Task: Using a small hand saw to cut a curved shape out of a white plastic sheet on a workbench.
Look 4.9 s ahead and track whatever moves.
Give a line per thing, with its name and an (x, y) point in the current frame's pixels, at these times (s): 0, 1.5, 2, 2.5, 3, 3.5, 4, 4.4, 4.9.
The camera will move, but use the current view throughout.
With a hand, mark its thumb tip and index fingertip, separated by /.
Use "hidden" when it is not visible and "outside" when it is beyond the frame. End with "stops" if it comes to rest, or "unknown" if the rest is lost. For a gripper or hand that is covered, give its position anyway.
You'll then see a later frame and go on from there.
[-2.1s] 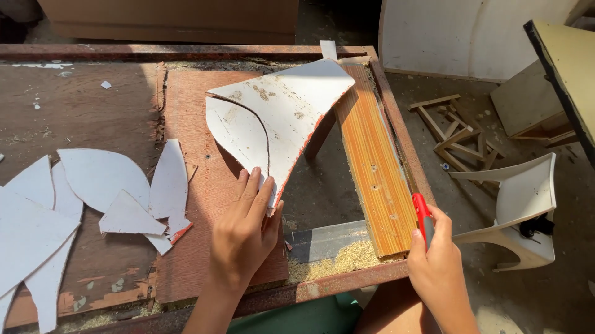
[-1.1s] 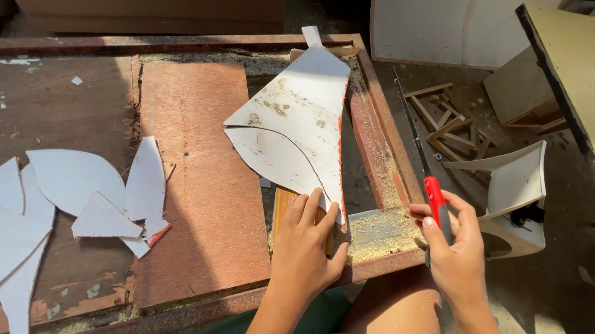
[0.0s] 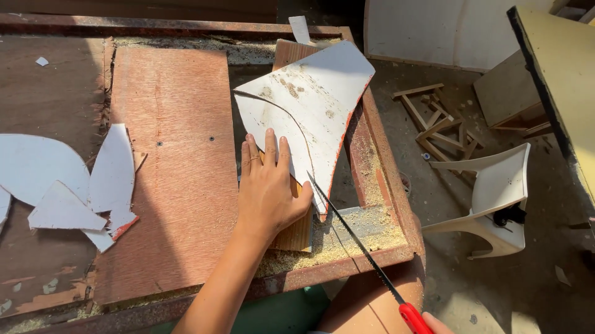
red-handled hand saw: (405, 309) (392, 300) (382, 273) (356, 246) (343, 224) (350, 230) (339, 211) (346, 210) (346, 223)
white plastic sheet with red edge: (305, 109) (327, 111) (322, 116) (324, 117) (327, 119) (328, 126) (329, 107) (336, 107) (334, 111)
left hand: (306, 185)/(284, 140) (321, 177)/(316, 139) (319, 178)/(314, 140) (320, 183)/(315, 143) (322, 184)/(316, 144) (323, 187)/(318, 148) (314, 167)/(314, 130) stops
right hand: (482, 327)/(477, 296) outside/(406, 296) (413, 329)/(396, 270) (374, 285)/(366, 238) (359, 249)/(351, 211) (370, 264)/(364, 227) (357, 233)/(349, 208) (355, 239)/(350, 223) (372, 258)/(362, 244)

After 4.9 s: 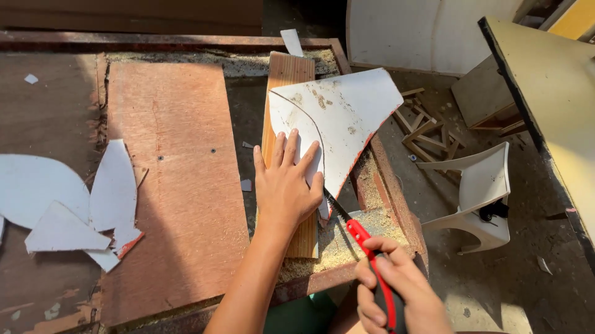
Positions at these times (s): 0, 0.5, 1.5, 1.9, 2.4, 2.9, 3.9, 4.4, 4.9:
red-handled hand saw: (354, 227) (370, 238) (363, 245) (339, 225) (325, 220) (350, 239) (378, 226) (366, 248) (359, 234)
right hand: (382, 260)/(370, 247) (409, 287)/(397, 285) (391, 291)/(374, 287) (348, 245)/(341, 247) (319, 259)/(309, 262) (361, 282)/(347, 280) (421, 249)/(406, 244) (391, 282)/(382, 286) (376, 260)/(372, 264)

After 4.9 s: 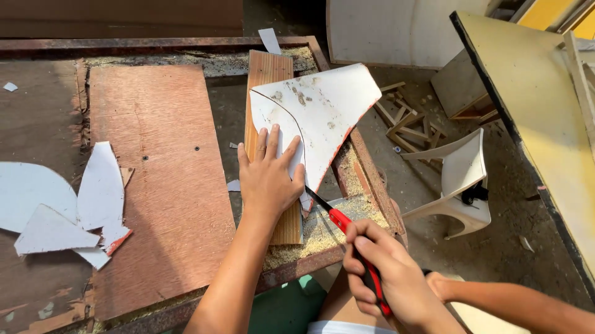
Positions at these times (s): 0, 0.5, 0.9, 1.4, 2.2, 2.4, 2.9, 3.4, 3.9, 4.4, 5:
red-handled hand saw: (337, 216) (320, 195) (313, 202) (327, 199) (319, 209) (324, 203) (325, 186) (353, 181) (344, 213) (344, 224) (361, 209)
white plastic sheet with red edge: (312, 115) (313, 115) (312, 115) (314, 113) (312, 114) (315, 119) (315, 104) (317, 104) (316, 109) stops
left hand: (302, 165)/(297, 134) (300, 165)/(296, 135) (300, 165)/(296, 136) (300, 164)/(297, 135) (301, 167)/(296, 138) (302, 166)/(297, 136) (313, 186)/(298, 140) (316, 186)/(297, 145) (303, 167)/(299, 145) stops
right hand: (352, 238)/(350, 242) (339, 206)/(339, 204) (317, 227)/(312, 228) (345, 221)/(343, 223) (321, 233)/(316, 238) (336, 216)/(332, 220) (344, 204)/(340, 208) (389, 196)/(386, 202) (365, 251)/(354, 213) (370, 266)/(355, 228) (399, 236)/(378, 205)

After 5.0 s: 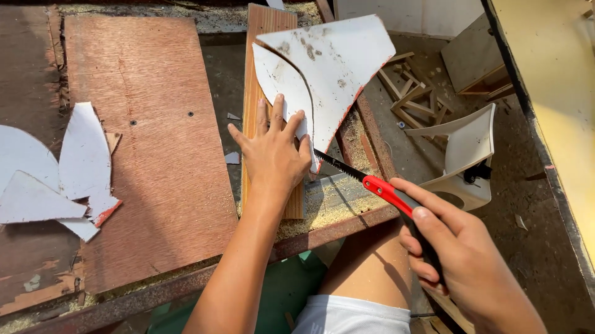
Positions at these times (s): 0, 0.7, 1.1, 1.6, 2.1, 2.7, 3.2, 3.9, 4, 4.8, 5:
red-handled hand saw: (372, 184) (367, 192) (337, 191) (317, 154) (338, 193) (332, 176) (320, 169) (331, 177) (324, 170) (337, 186) (321, 162)
left hand: (307, 139)/(303, 118) (305, 136)/(304, 106) stops
right hand: (414, 214)/(390, 180) (408, 225)/(388, 189) (356, 231)/(338, 189) (331, 179)/(325, 157) (357, 233)/(345, 193) (352, 209)/(344, 175) (335, 190)/(326, 166) (349, 206)/(338, 176) (342, 195)/(332, 169) (359, 218)/(348, 184) (339, 186)/(330, 161)

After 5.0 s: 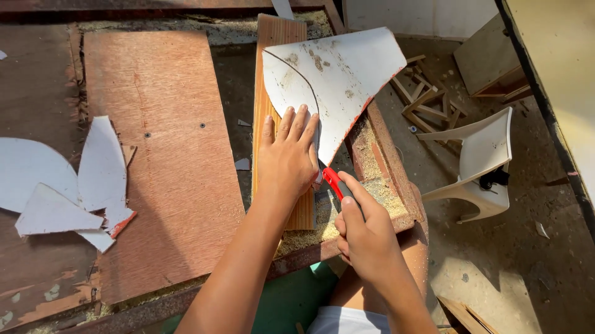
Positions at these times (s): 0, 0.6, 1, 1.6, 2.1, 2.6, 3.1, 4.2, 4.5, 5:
red-handled hand saw: (330, 175) (340, 196) (340, 181) (329, 183) (355, 216) (329, 179) (336, 198) (353, 207) (325, 179) (324, 177)
right hand: (348, 201)/(339, 174) (359, 227)/(349, 194) (362, 208)/(353, 177) (348, 209)/(341, 181) (380, 253)/(366, 215) (350, 203)/(344, 176) (354, 230)/(348, 196) (378, 243)/(366, 206) (340, 205)/(336, 177) (329, 211)/(332, 184)

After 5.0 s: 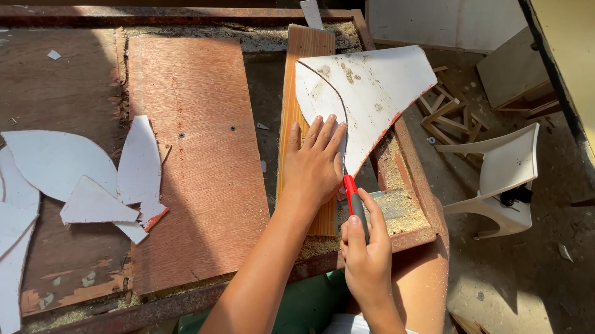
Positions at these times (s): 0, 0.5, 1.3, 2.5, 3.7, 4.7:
red-handled hand saw: (350, 183) (353, 184) (487, 194) outside (429, 145) (398, 191)
white plastic sheet with red edge: (359, 95) (365, 98) (363, 101) (374, 84) (439, 196) (452, 201)
left hand: (340, 154)/(343, 122) (336, 157)/(338, 122) (338, 145)/(302, 110) (366, 161)/(375, 128) (339, 160)/(340, 150) (342, 152)/(344, 153)
right hand: (354, 217)/(357, 190) (354, 220)/(361, 195) (506, 289)/(516, 233) outside (434, 185)/(435, 161) (424, 234)/(417, 202)

